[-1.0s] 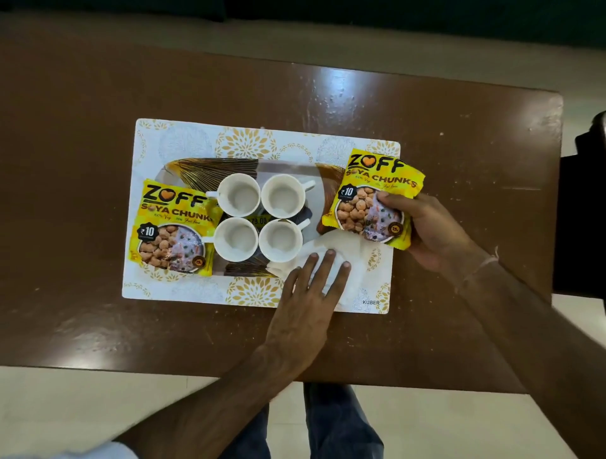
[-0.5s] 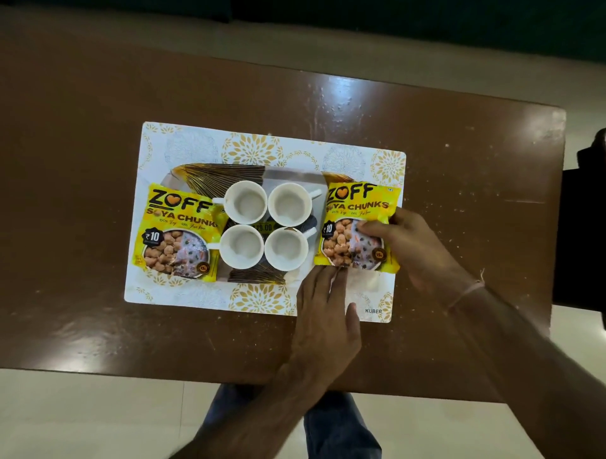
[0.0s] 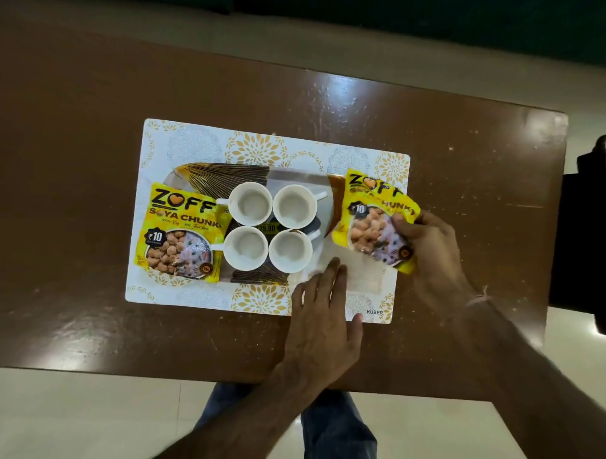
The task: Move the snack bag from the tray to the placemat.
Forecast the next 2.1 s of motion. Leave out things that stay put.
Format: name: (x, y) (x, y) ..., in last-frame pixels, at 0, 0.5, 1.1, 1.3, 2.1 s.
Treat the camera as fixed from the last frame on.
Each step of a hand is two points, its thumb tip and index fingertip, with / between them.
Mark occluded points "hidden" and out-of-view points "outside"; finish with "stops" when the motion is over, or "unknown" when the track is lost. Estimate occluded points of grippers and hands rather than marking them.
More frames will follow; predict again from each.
yellow soya chunks snack bag: (376, 221) (381, 220) (350, 240) (349, 237) (353, 232)
white paper napkin: (343, 265) (362, 270) (336, 282) (324, 284) hidden
left hand: (360, 313)/(342, 268) (364, 303)/(350, 257) (348, 329)/(348, 289) (267, 309)/(267, 298) (197, 247)/(194, 209)
right hand: (392, 220)/(389, 215) (397, 221)/(384, 210) (361, 238)/(375, 230) (354, 234)/(397, 195) (324, 256)/(331, 219)

